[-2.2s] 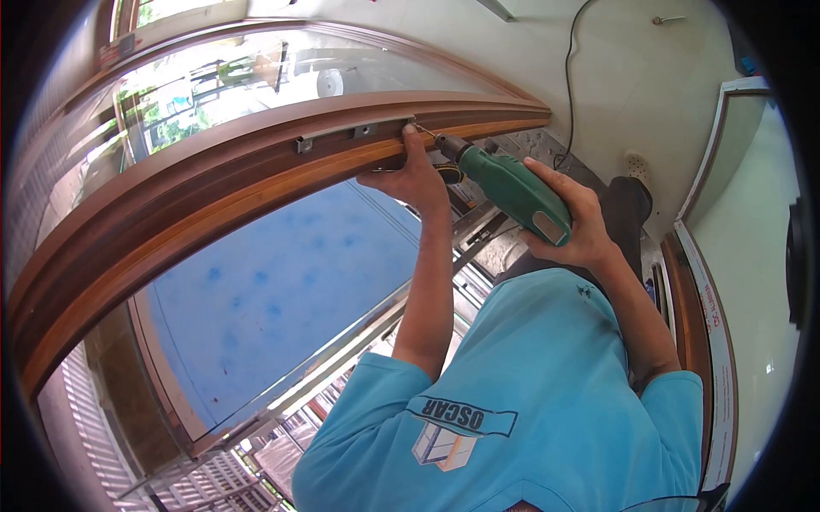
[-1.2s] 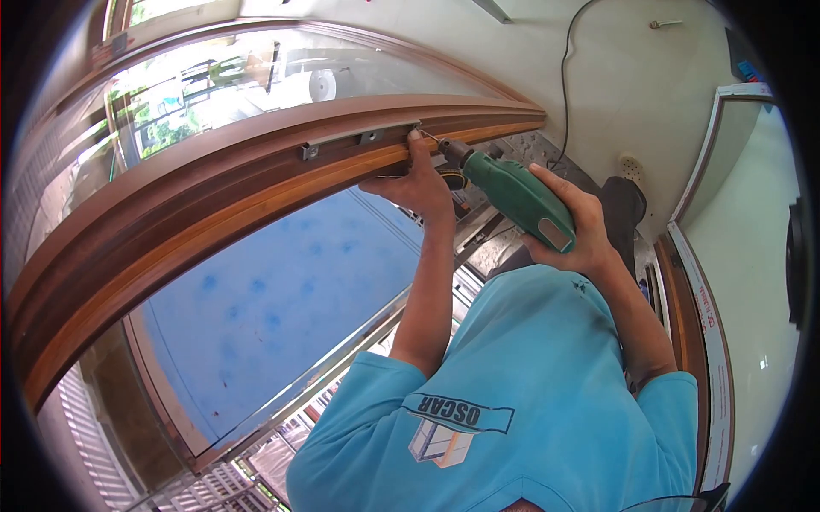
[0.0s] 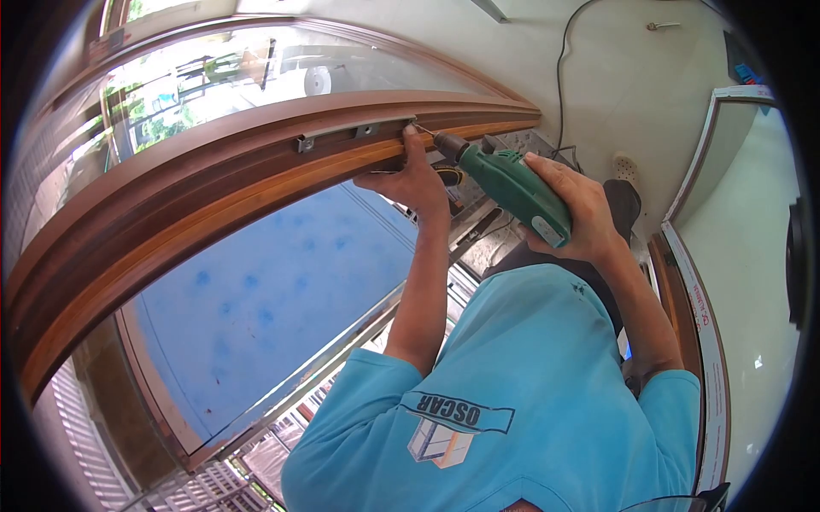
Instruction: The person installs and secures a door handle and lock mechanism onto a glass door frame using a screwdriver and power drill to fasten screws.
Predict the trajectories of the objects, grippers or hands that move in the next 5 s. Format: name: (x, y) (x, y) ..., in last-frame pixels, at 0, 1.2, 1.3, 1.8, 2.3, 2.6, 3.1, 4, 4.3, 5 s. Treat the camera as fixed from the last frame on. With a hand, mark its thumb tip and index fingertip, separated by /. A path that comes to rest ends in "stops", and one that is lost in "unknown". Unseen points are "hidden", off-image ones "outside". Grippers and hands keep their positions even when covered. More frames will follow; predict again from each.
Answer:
green power drill: (510, 187) (503, 192) (502, 193) (505, 192) (506, 193) (506, 193) (506, 196) (515, 198) (519, 198) (526, 202)

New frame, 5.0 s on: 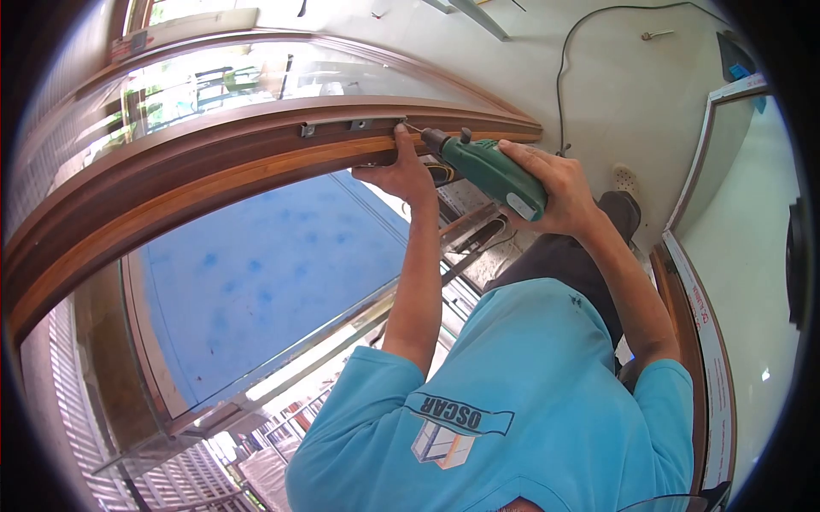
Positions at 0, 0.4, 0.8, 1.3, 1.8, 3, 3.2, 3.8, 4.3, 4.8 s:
green power drill: (491, 174) (534, 192) (562, 214) (575, 232) (590, 82) outside stops
black and yellow screwdriver: (441, 174) (440, 173) (438, 178) (497, 146) (554, 118) outside outside hidden hidden hidden
left hand: (400, 128)/(362, 146) (401, 128)/(360, 148) (399, 128)/(362, 148) (395, 157)/(376, 161) (559, 89)/(570, 100) outside outside unknown
right hand: (516, 210)/(506, 144) (551, 235)/(553, 168) (569, 255)/(580, 197) (568, 274)/(595, 222) (594, 87)/(600, 76) (670, 42)/(679, 59) (651, 7)/(660, 23) unknown

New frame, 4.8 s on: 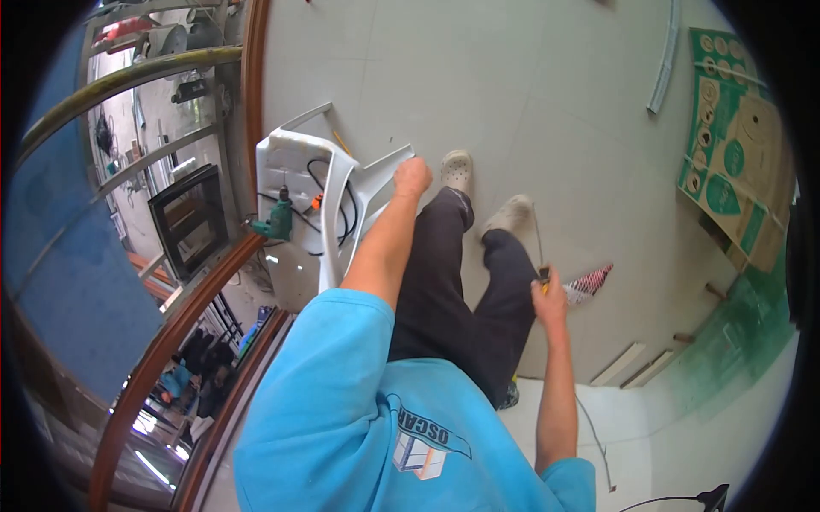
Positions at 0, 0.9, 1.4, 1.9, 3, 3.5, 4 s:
black and yellow screwdriver: (543, 266) (533, 156) (501, 250) (437, 366) (211, 401) (190, 391) (193, 383)
left hand: (427, 172)/(423, 172) (426, 123)/(424, 124) (512, 290)/(512, 293) (350, 418)/(356, 417) (211, 394)/(211, 393) (175, 367)/(177, 368) (174, 363)/(179, 361)
right hand: (533, 287)/(546, 271) (539, 169)/(539, 153) (514, 272)/(513, 252) (441, 376)/(440, 357) (213, 407)/(210, 397) (194, 399)/(191, 389) (195, 388)/(196, 384)

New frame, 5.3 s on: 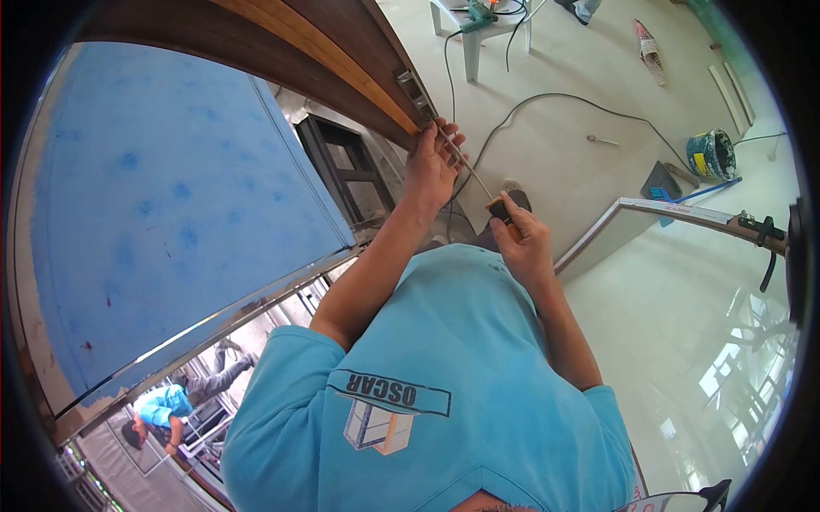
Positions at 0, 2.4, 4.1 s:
right hand: (496, 223)/(502, 195) (517, 212)/(495, 215) (500, 220)/(504, 203)

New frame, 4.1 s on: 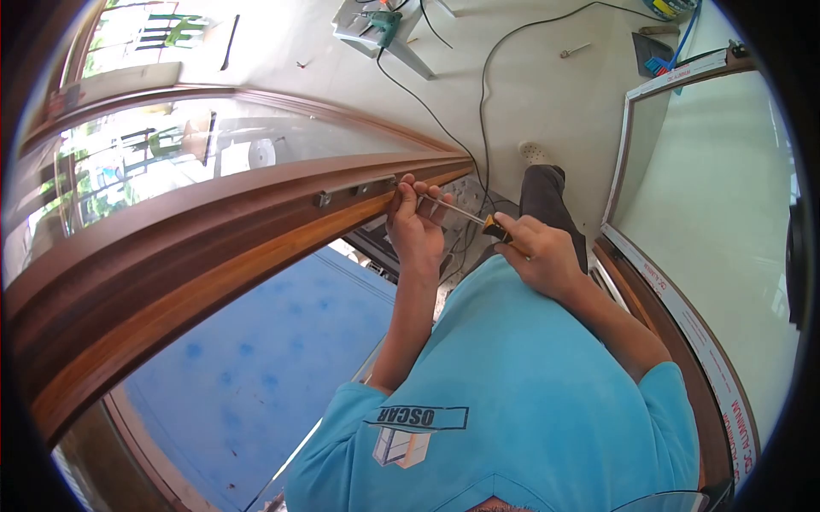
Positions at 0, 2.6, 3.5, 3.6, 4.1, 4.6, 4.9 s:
left hand: (402, 184)/(408, 177) (402, 185)/(419, 183) (397, 179)/(412, 175) (408, 185)/(415, 176) (419, 190)/(415, 175) (410, 187)/(418, 178) (404, 186)/(420, 181)
right hand: (500, 243)/(498, 220) (503, 238)/(488, 244) (496, 236)/(495, 220) (496, 238)/(493, 231) (499, 233)/(484, 239) (485, 246)/(483, 231) (491, 229)/(484, 238)

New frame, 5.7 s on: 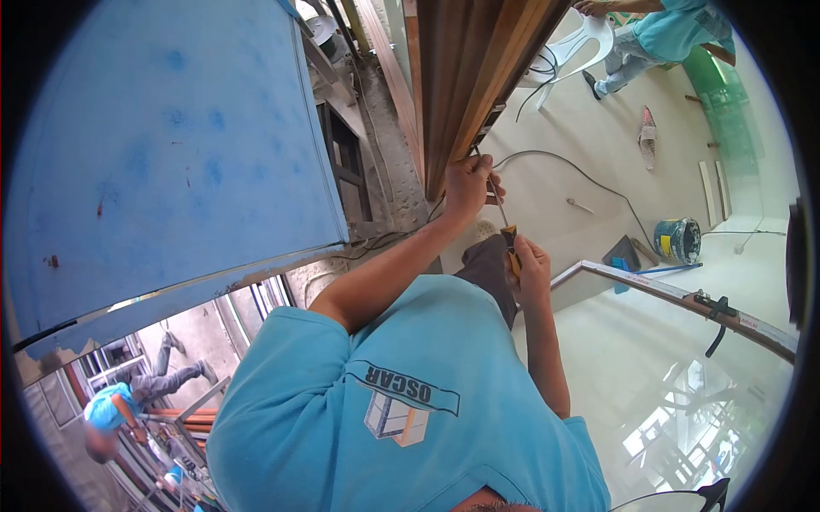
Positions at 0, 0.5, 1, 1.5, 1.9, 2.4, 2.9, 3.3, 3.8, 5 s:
black and yellow screwdriver: (507, 230) (506, 231) (506, 231) (507, 231) (518, 236) (548, 256) (576, 201) (564, 228) (579, 261) (488, 135)
left hand: (491, 156)/(497, 172) (489, 155)/(496, 172) (488, 155)/(496, 170) (490, 157)/(498, 170) (489, 169)/(491, 180) (481, 179)/(478, 184) (498, 160)/(481, 138) (507, 182)/(479, 148) (528, 251)/(518, 251) (495, 138)/(493, 144)
right hand: (521, 236)/(508, 243) (524, 235)/(502, 237) (526, 235)/(500, 236) (525, 235)/(501, 236) (534, 245)/(514, 248) (554, 262)/(549, 266) (583, 210)/(583, 215) (575, 235)/(573, 236) (586, 274)/(586, 265) (533, 66)/(541, 71)

